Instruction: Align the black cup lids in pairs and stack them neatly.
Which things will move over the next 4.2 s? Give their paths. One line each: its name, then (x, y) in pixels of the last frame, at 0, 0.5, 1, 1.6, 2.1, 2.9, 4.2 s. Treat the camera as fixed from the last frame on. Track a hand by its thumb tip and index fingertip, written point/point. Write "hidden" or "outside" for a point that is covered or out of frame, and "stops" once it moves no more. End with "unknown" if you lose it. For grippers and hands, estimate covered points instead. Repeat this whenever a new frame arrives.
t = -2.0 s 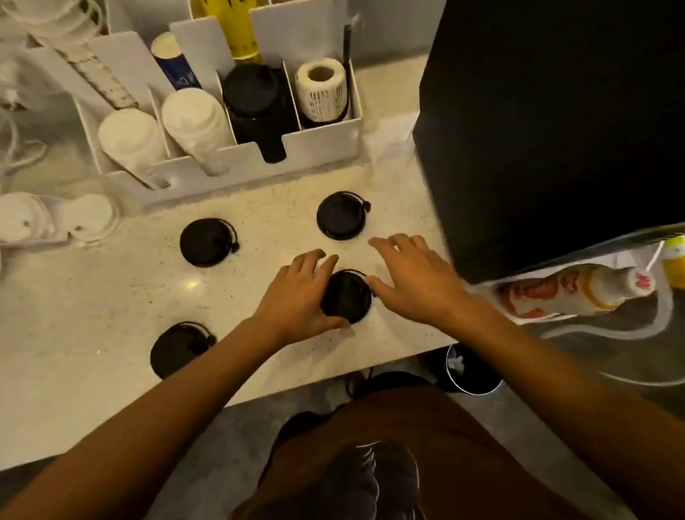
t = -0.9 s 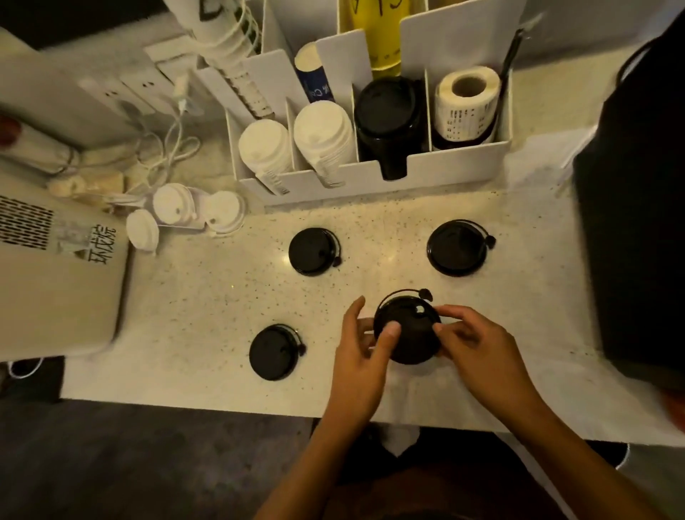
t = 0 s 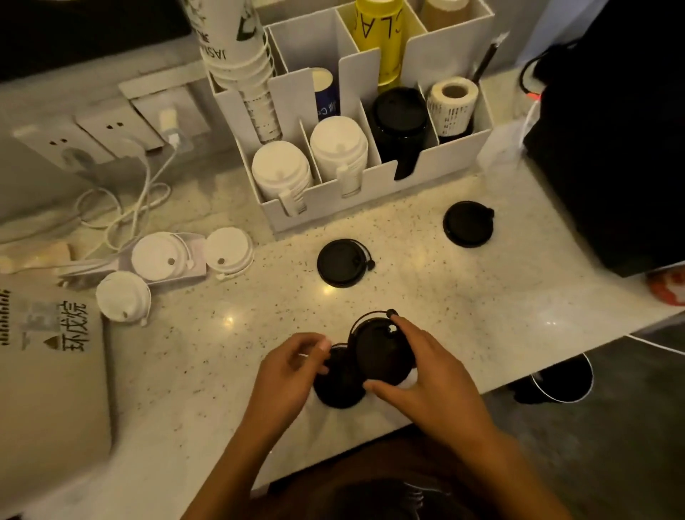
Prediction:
black cup lid: (382, 350) (405, 329) (409, 323) (394, 331) (365, 350) stops
black cup lid: (339, 377) (339, 376) (359, 346) (360, 352) hidden hidden hidden
left hand: (325, 341)/(331, 341) (337, 407)/(343, 335) (376, 369)/(342, 325) (372, 382)/(335, 333) (373, 378)/(339, 340) (337, 331)/(311, 308) (345, 347)/(326, 324)
right hand: (364, 386)/(391, 309) (387, 360)/(418, 294) (394, 352)/(417, 290) (385, 362)/(398, 299) (364, 378)/(370, 318) (379, 324)/(396, 282) (383, 318)/(387, 317)

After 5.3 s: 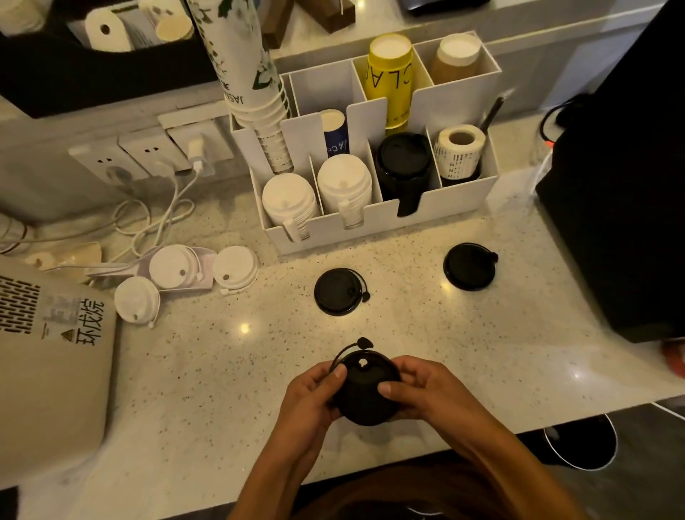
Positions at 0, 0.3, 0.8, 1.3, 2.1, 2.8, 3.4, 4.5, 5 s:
black cup lid: (366, 387) (377, 373) (410, 342) (423, 339) (427, 356) (375, 373) (354, 374) stops
black cup lid: (338, 292) (338, 292) (338, 292) (342, 295) (348, 336) (349, 374) hidden hidden hidden
left hand: (344, 370)/(356, 365) (358, 356)/(367, 353) (345, 299)/(334, 279) (350, 319)/(351, 258) (358, 362)/(339, 298) (369, 402)/(327, 343) (359, 404)/(328, 349) (333, 333)/(313, 307) (334, 336)/(316, 313)
right hand: (381, 387)/(374, 371) (367, 400)/(392, 329) (389, 372)/(424, 308) (398, 367)/(436, 308) (404, 386)/(441, 322) (360, 401)/(375, 342) (343, 404)/(362, 347) (365, 325)/(376, 296) (372, 332)/(374, 300)

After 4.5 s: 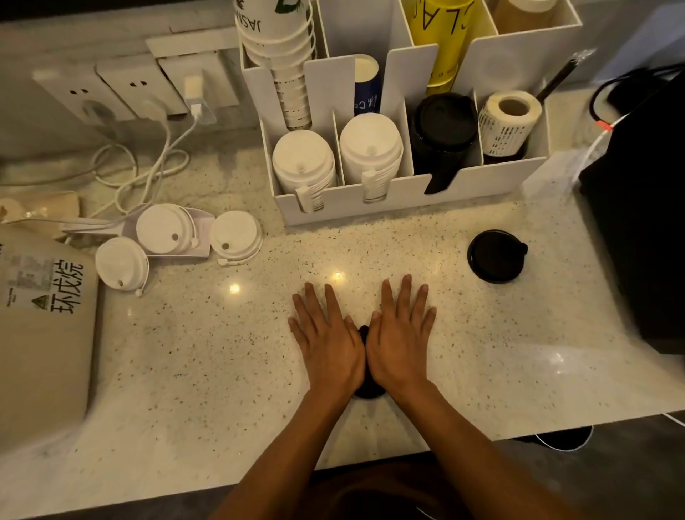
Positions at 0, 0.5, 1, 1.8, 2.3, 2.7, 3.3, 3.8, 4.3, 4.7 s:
black cup lid: (367, 365) (368, 363) (366, 360) (372, 341) (408, 291) (413, 276) (409, 279) (411, 275) stops
left hand: (344, 319)/(322, 287) (345, 322)/(326, 293) (347, 335)/(336, 309) (353, 306)/(365, 325) (385, 246)/(397, 280) (402, 250)/(405, 271) (383, 248)/(399, 263) (397, 252)/(406, 262) (419, 265)/(419, 255) (409, 256)/(415, 248)
right hand: (379, 312)/(392, 281) (386, 319)/(389, 284) (390, 322)/(388, 307) (387, 296)/(374, 330) (429, 252)/(409, 275) (442, 241)/(419, 260) (449, 240)/(415, 253) (449, 239)/(415, 254) (442, 240)/(415, 252) (450, 237)/(418, 245)

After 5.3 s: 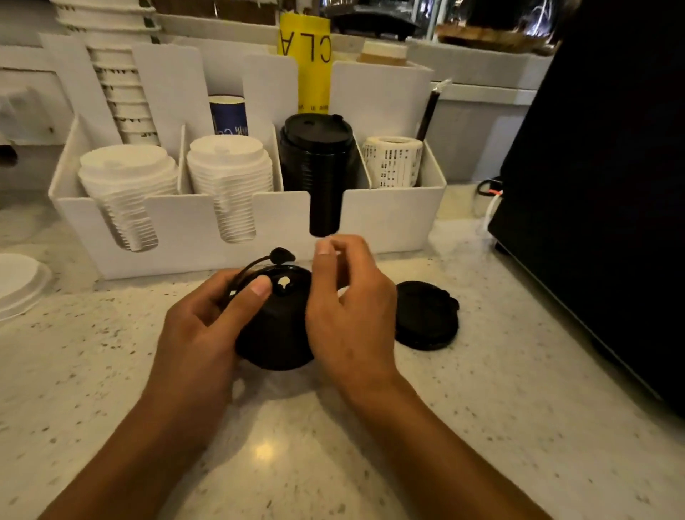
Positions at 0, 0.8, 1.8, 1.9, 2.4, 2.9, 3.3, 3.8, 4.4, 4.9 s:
black cup lid: (278, 317) (281, 350) hidden hidden hidden hidden hidden hidden hidden hidden
black cup lid: (424, 315) (377, 279) (272, 327) (272, 329) (242, 328) (217, 340) (232, 342) (254, 314) (214, 298) (209, 333)
left hand: (271, 281)/(278, 266) (249, 301)/(253, 285) (254, 306)/(230, 287) (261, 307)/(239, 292) (213, 265)/(239, 300) (201, 259)/(216, 323) (201, 261)/(229, 319) (166, 272)/(234, 277) (122, 267)/(201, 275) (171, 271)/(210, 299)
right hand: (339, 234)/(330, 239) (333, 300)/(384, 246) (244, 391)/(257, 278) (245, 388)/(256, 273) (230, 306)/(237, 258) (247, 270)/(227, 313) (282, 264)/(244, 308) (324, 253)/(277, 266) (217, 283)/(249, 255) (178, 315)/(218, 316)

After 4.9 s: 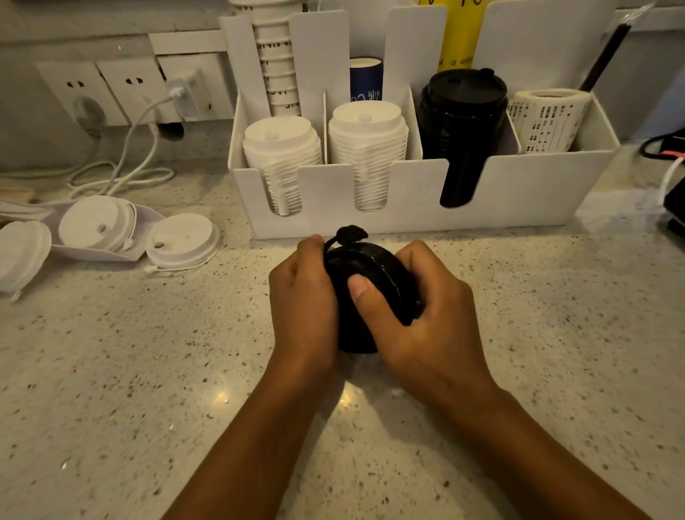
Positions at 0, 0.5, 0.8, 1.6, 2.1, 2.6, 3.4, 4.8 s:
black cup lid: (366, 296) (384, 309) (386, 309) (411, 280) (463, 251) (418, 250) (423, 260) (409, 262)
left hand: (327, 237)/(358, 264) (350, 243)/(366, 287) (358, 245)/(372, 289) (365, 238)/(393, 261) (478, 295)/(464, 264) (393, 247)/(407, 241) (459, 309)/(392, 205) (448, 304)/(385, 220)
right hand: (354, 279)/(375, 281) (373, 251)/(360, 279) (412, 239)/(383, 290) (484, 217)/(425, 252) (527, 223)/(474, 235) (466, 207)/(424, 225) (416, 245)/(413, 231) (399, 263)/(399, 233)

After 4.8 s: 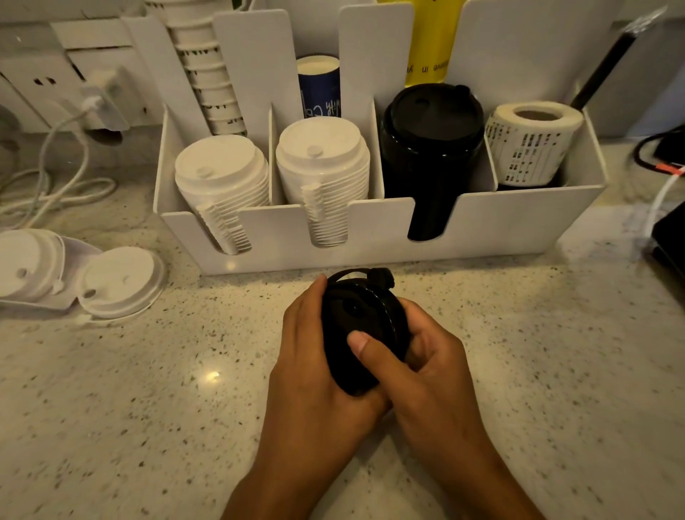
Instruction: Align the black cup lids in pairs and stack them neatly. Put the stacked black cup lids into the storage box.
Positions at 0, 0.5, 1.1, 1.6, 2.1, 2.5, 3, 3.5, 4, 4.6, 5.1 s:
black cup lid: (363, 333) (361, 332) (411, 267) (480, 63) (463, 61) (461, 80) (461, 87) (454, 91) (454, 90) (454, 95) (452, 61)
left hand: (406, 378)/(338, 277) (414, 377)/(321, 268) (469, 325)/(335, 182) (526, 157)/outside (501, 118)/(426, 41) (489, 135)/(432, 54) (510, 89)/(435, 74) (494, 86)/(438, 77) (498, 82)/(434, 70) (505, 94)/(426, 56) (267, 240)/(179, 149)
right hand: (350, 339)/(351, 301) (489, 291)/(520, 270) (472, 297)/(538, 270) (467, 300)/(534, 275) (463, 298)/(530, 280) (463, 301)/(526, 284) (464, 306)/(531, 285) (466, 305)/(531, 282) (469, 301)/(533, 282) (474, 298)/(517, 274) (471, 318)/(471, 292)

